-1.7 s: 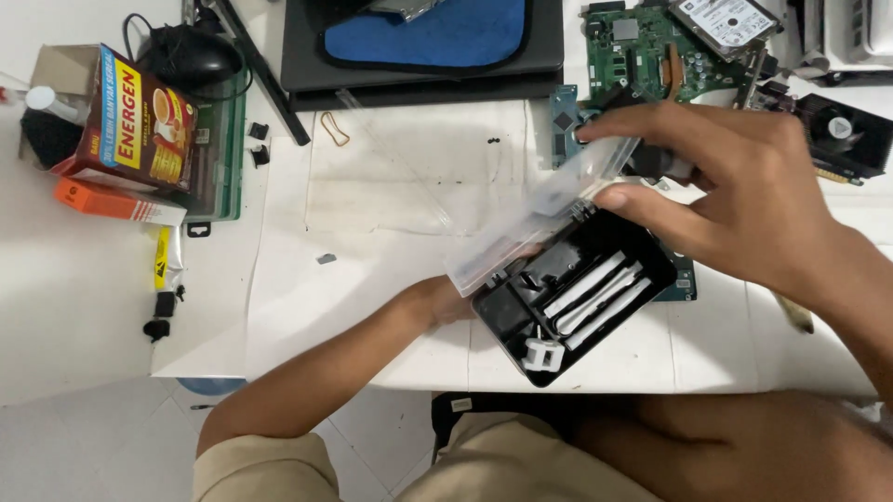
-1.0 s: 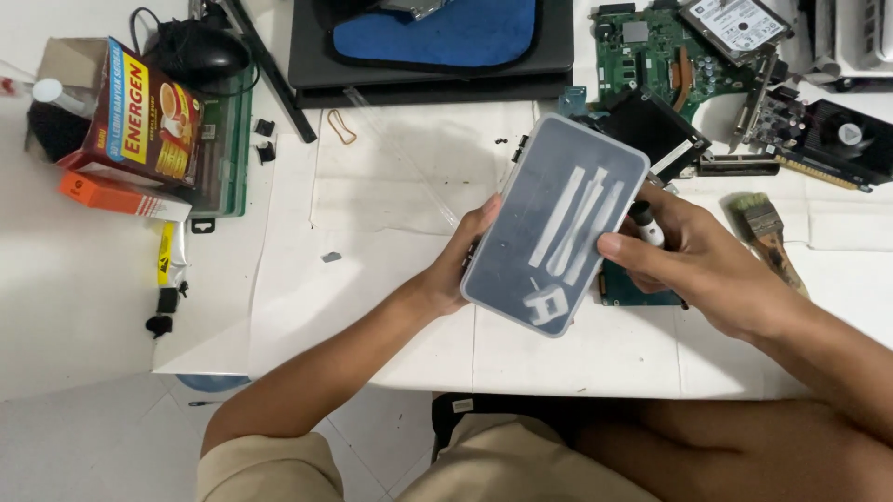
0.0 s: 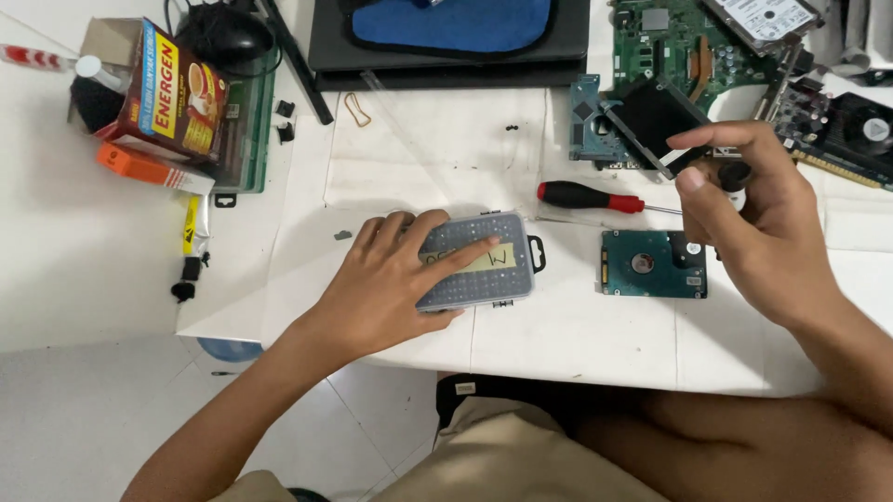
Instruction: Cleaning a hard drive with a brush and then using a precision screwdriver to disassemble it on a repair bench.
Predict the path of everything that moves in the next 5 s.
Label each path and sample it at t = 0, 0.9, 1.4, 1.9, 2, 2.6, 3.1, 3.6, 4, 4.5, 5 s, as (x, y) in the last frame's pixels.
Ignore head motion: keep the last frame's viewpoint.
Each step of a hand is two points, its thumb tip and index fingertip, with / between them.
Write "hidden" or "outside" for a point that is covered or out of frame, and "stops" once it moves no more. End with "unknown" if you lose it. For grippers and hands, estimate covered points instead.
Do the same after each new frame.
black bit case with clear lid: (467, 261) (464, 252) (473, 254) (493, 269) stops
black and silver precision screwdriver: (731, 192) (543, 293) (558, 291) (593, 287) (605, 284) (686, 245) (712, 234) (727, 239) (769, 277) (739, 271) (746, 271)
small silver screwdriver bit: hidden hidden hidden hidden hidden hidden hidden hidden (609, 178) (601, 188) (600, 195)
left hand: (459, 312)/(492, 240) (474, 294)/(467, 259) (481, 298)/(480, 269) (490, 264)/(477, 234) (485, 237)/(477, 204) (478, 183)/(483, 161) (500, 224)/(530, 221) (518, 196)/(526, 195) (590, 165)/(602, 173) (580, 177)/(593, 187) (578, 178)/(595, 182)
right hand: (686, 173)/(677, 148) (520, 306)/(511, 238) (562, 295)/(529, 234) (591, 289)/(574, 204) (606, 295)/(574, 206) (654, 256)/(640, 210) (679, 255)/(685, 198) (693, 269)/(702, 202) (756, 289)/(785, 255) (707, 291)/(722, 245) (720, 290)/(729, 246)

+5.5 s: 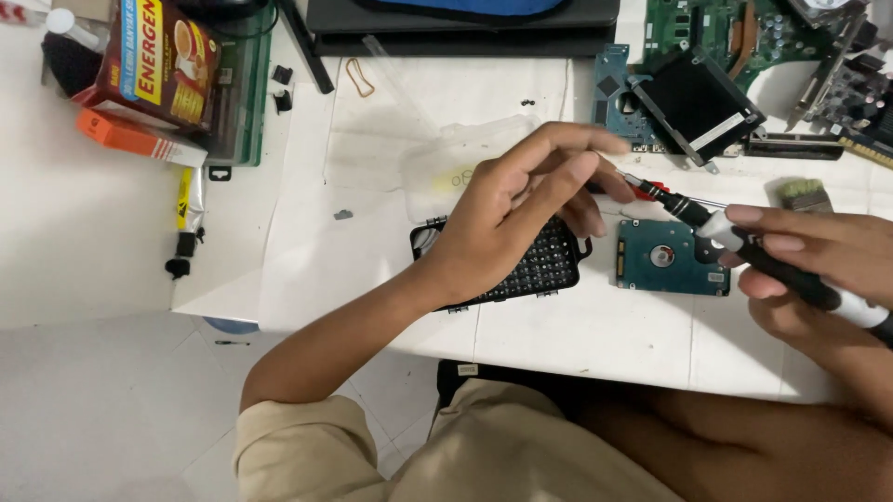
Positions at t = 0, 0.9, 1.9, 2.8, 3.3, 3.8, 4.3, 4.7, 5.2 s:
black and silver precision screwdriver: (770, 262) (763, 227) (776, 239) (792, 250) (750, 205) outside (821, 295) (761, 316) (762, 311)
laptop hard drive with teal circuit board: (673, 257) (673, 257) (673, 257) (673, 257) (673, 257) (703, 266) (695, 240) (683, 234) (678, 236)
small silver screwdriver bit: (629, 179) (641, 171) (670, 208) hidden hidden hidden hidden hidden hidden
small silver screwdriver bit: hidden hidden hidden (699, 231) (679, 195) (830, 195) (725, 221) (674, 237) (667, 240)
left hand: (583, 172)/(623, 151) (495, 285)/(505, 287) (498, 254)/(488, 253) (667, 242)/(677, 236) (665, 329)/(668, 304) (693, 293)/(720, 245) (651, 216)/(711, 237) (645, 220)/(707, 194) (645, 226)/(697, 209)
right hand: (757, 236)/(746, 263) (792, 273)/(806, 216) (832, 243)/(766, 214) (704, 228)/(716, 211) (715, 204)/(696, 190) (853, 194)/(859, 194) (750, 233)/(753, 216) (703, 248)/(696, 233) (699, 252)/(691, 234)

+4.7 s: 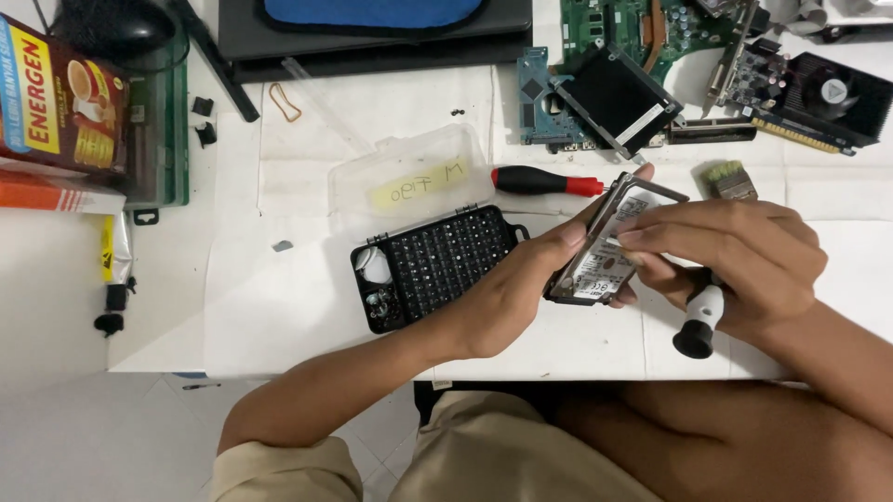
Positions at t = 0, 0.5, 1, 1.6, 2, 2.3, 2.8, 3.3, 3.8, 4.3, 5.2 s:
black bit case with clear lid: (435, 266) (435, 266) (435, 266) (435, 266) (435, 266) (435, 266) (435, 266) (435, 266) (443, 273) (445, 267) (348, 178)
black and silver precision screwdriver: (703, 310) (704, 304) (699, 301) (666, 314) (660, 306) (687, 244) (673, 196) (739, 161) (755, 150) (773, 141) (747, 136)
laptop hard drive with teal circuit board: (611, 241) (611, 242) (610, 240) (606, 237) (601, 232) (557, 192) (551, 175) (634, 193) (645, 175) (656, 167) (643, 170)
small silver screwdriver bit: (613, 238) (607, 242) (609, 237) (606, 238) (600, 234) (613, 207) hidden hidden hidden (575, 240) (575, 240)
left hand: (580, 226)/(640, 191) (582, 230)/(634, 207) (585, 231)/(627, 185) (583, 230)/(623, 168) (577, 227)/(610, 160) (505, 197)/(545, 125) (516, 166)/(535, 159) (434, 186)/(427, 121) (376, 167)/(368, 162) (452, 336)/(472, 262) (353, 240)/(355, 137)
right hand: (641, 246)/(633, 232) (638, 250)/(629, 233) (633, 239)/(639, 228) (629, 265)/(623, 233) (618, 258)/(619, 230) (632, 204)/(636, 200) (620, 194)/(608, 162) (665, 156)/(683, 181) (681, 135)/(704, 171) (694, 125)/(722, 163) (673, 135)/(691, 161)

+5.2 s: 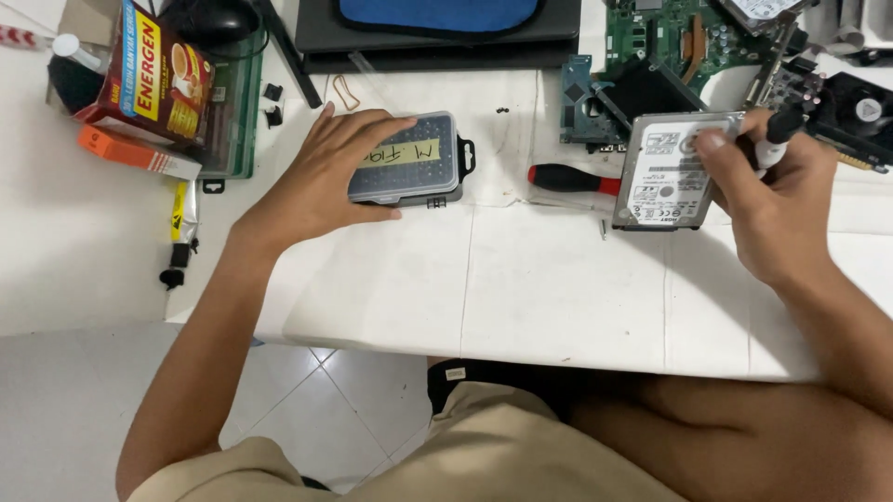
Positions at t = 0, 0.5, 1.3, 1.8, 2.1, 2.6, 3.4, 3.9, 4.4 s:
black bit case with clear lid: (400, 160) (368, 126) stops
black and silver precision screwdriver: (774, 142) (733, 159) (703, 171) (676, 185) (729, 121) (709, 112) (675, 195) (663, 190) (655, 202)
laptop hard drive with teal circuit board: (674, 172) (647, 185) (628, 210) (609, 212) (555, 207) (558, 243) (565, 259) stops
small silver screwdriver bit: hidden hidden hidden hidden (671, 210) (627, 201) (604, 230) (605, 232) hidden
left hand: (400, 217)/(412, 123) (357, 180)/(379, 79) (333, 37)/outside (589, 221)/(623, 218) (564, 172)/(548, 182) (569, 248)/(583, 194) (563, 304)/(581, 223) (565, 302)/(574, 235) (564, 302)/(575, 235)
right hand: (705, 139)/(720, 163) (672, 154)/(695, 185) (653, 174)/(656, 135) (645, 187)/(617, 173) (714, 139)/(693, 112) (685, 126)/(771, 37) (642, 219)/(705, 169) (638, 205)/(710, 159) (631, 214)/(691, 186)

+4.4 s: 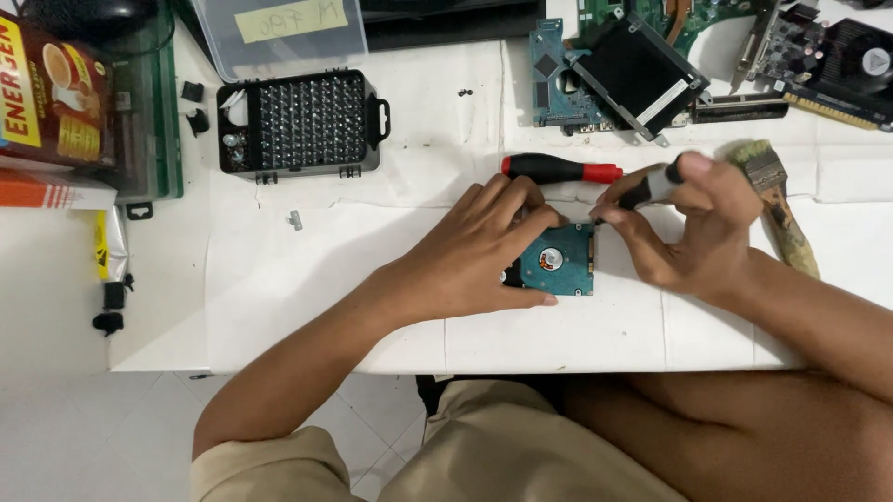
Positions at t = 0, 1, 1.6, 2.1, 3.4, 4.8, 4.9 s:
black and silver precision screwdriver: (645, 190) (631, 207) (636, 201) (636, 198) (631, 202) (705, 172) (700, 175)
left hand: (550, 303)/(555, 229) (546, 305)/(555, 228) (544, 307)/(554, 230) (546, 305)/(553, 230) (547, 306)/(555, 223) (577, 252)/(570, 220) (582, 255)/(579, 233)
right hand: (616, 202)/(688, 173) (598, 224)/(651, 194) (595, 223)/(661, 176) (596, 219)/(671, 171) (592, 258)/(665, 173) (653, 193)/(798, 116) (653, 199)/(797, 113)

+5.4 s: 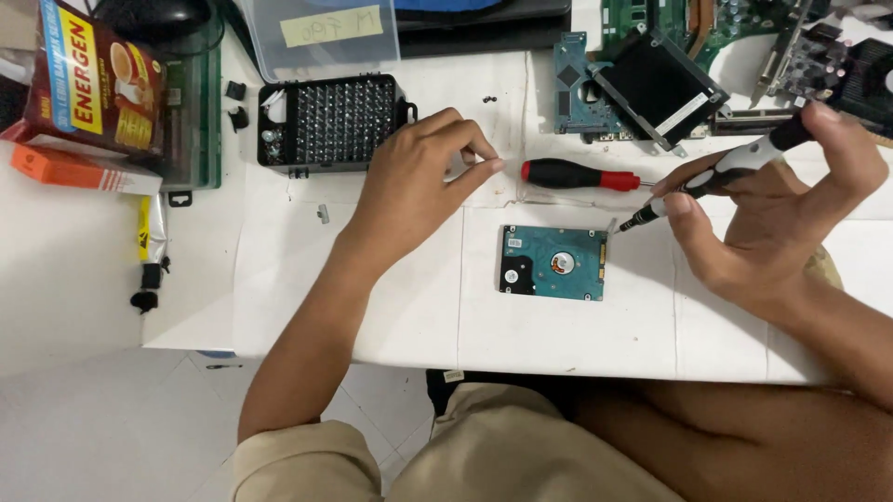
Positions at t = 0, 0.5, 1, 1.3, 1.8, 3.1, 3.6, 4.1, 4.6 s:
black and silver precision screwdriver: (721, 170) (713, 168) (717, 174) (666, 202) (654, 206) (624, 241) (625, 230) (627, 234) (630, 236)
laptop hard drive with teal circuit board: (553, 262) (553, 262) (554, 263) (569, 254) stops
left hand: (499, 164)/(482, 169) (483, 166)/(478, 160) (551, 315)/(555, 219) (569, 297)/(570, 218) (559, 301)/(562, 220) stops
right hand: (675, 189)/(805, 111) (671, 191)/(788, 106) (683, 196)/(807, 113) (636, 228)/(716, 181) (625, 234)/(693, 182) (602, 266)/(639, 232) (614, 258)/(642, 209) (635, 267)/(643, 214) (600, 276)/(654, 214)

